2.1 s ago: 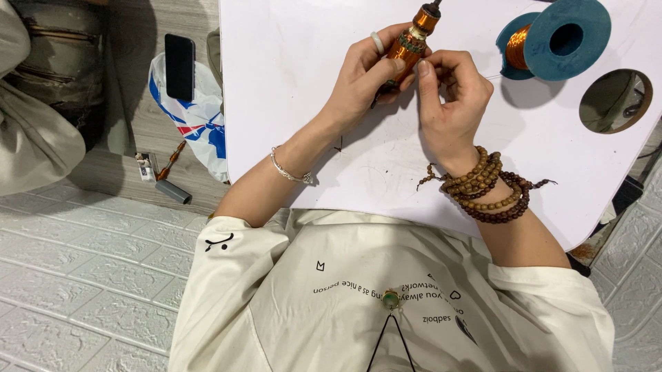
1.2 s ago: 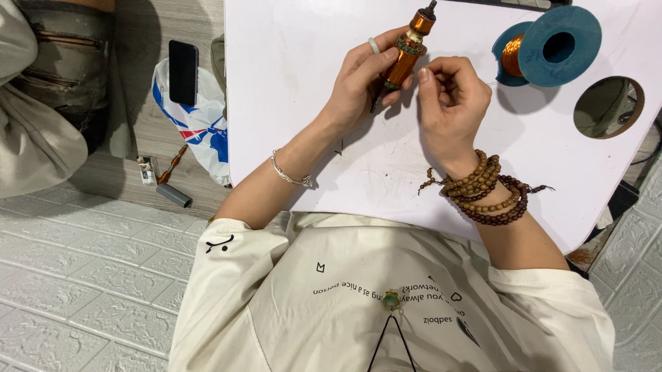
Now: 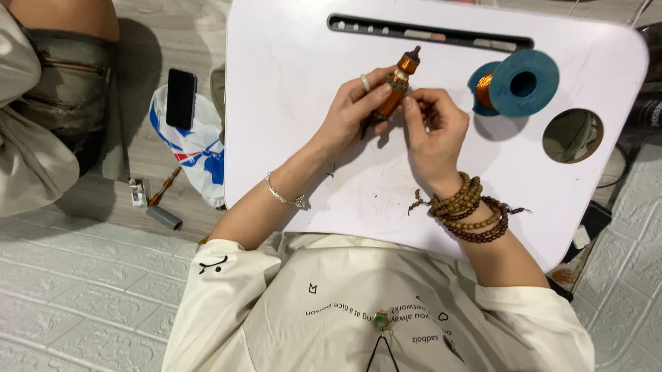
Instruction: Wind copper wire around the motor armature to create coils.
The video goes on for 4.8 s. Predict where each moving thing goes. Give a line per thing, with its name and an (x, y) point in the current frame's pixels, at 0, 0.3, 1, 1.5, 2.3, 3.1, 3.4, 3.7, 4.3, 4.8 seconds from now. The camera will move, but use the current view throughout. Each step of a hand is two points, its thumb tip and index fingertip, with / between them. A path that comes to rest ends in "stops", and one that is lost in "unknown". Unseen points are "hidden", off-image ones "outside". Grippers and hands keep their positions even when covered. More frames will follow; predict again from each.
left hand: (391, 89)/(410, 77) (386, 85)/(404, 63) (385, 100)/(408, 72) (391, 90)/(408, 68) (389, 82)/(407, 55) (396, 92)/(394, 80) (393, 91)/(395, 79) (391, 88)/(405, 77) (387, 98)/(406, 85) (387, 86)/(405, 61)

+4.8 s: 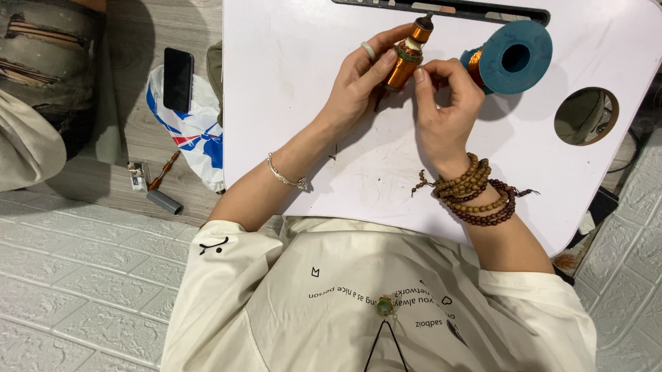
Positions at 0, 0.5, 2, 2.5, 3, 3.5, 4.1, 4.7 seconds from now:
left hand: (396, 55)/(415, 29) (401, 67)/(419, 45) (392, 74)/(415, 48) (398, 65)/(415, 51) (394, 57)/(411, 41) (401, 63)/(417, 45) (400, 70)/(417, 41) (409, 62)/(418, 34)

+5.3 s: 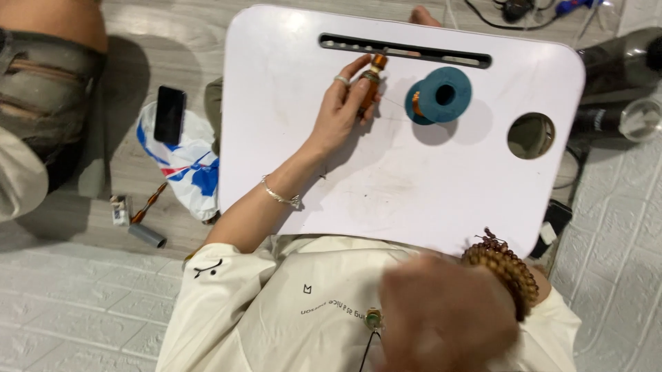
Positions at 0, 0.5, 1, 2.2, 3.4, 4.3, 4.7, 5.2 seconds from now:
copper-wound motor armature: (369, 86) (356, 90) (359, 97) (362, 93) (356, 85) stops
blue spool of copper wire: (437, 97) (437, 97) (425, 104) (492, 85) (499, 77) stops
left hand: (365, 80)/(370, 56) (349, 81)/(358, 60) (351, 85)/(362, 65) (352, 80)/(365, 58) (348, 73)/(362, 52) stops
right hand: (422, 326)/(396, 335) outside/(482, 355) (428, 107)/(440, 112) (474, 110)/(501, 84) (458, 344)/(485, 348) (370, 91)/(366, 96) stops

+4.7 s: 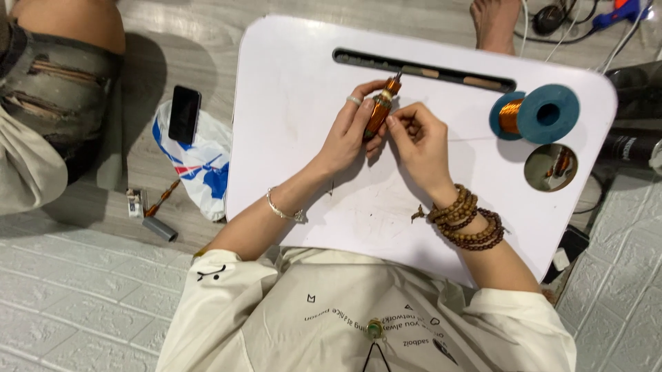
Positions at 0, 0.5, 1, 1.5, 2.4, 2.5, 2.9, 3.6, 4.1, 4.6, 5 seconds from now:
left hand: (371, 101)/(391, 86) (370, 99)/(388, 85) (367, 102)/(388, 87) (378, 95)/(395, 85) (384, 108)/(383, 93) (388, 106)/(390, 92) (376, 108)/(388, 95) (378, 122)/(395, 96) (383, 113)/(399, 95) (377, 104)/(399, 89) (381, 111)/(398, 89)

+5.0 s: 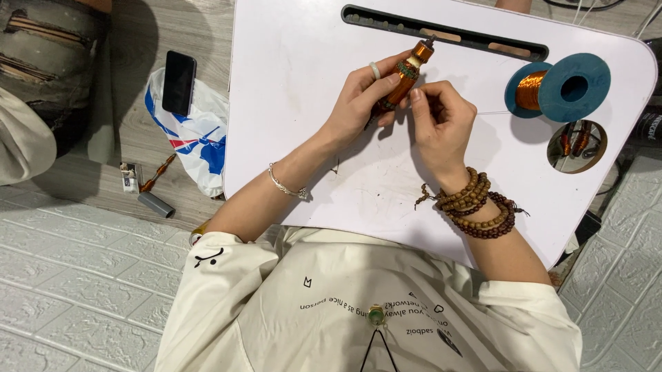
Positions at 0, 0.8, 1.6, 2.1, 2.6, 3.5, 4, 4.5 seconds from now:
left hand: (398, 78)/(417, 54) (392, 68)/(416, 62) (399, 75)/(415, 51) (395, 71)/(411, 56) (394, 76)/(414, 65) (394, 87)/(416, 71) (398, 77)/(419, 49) (396, 88)/(412, 61)

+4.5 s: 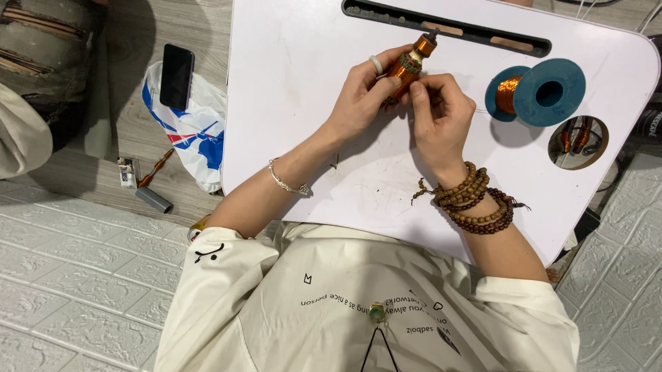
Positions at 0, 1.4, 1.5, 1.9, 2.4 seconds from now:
left hand: (399, 79)/(415, 50) (411, 77)/(411, 55) (410, 77)/(412, 55) (408, 75)/(413, 55) (408, 75)/(409, 64)

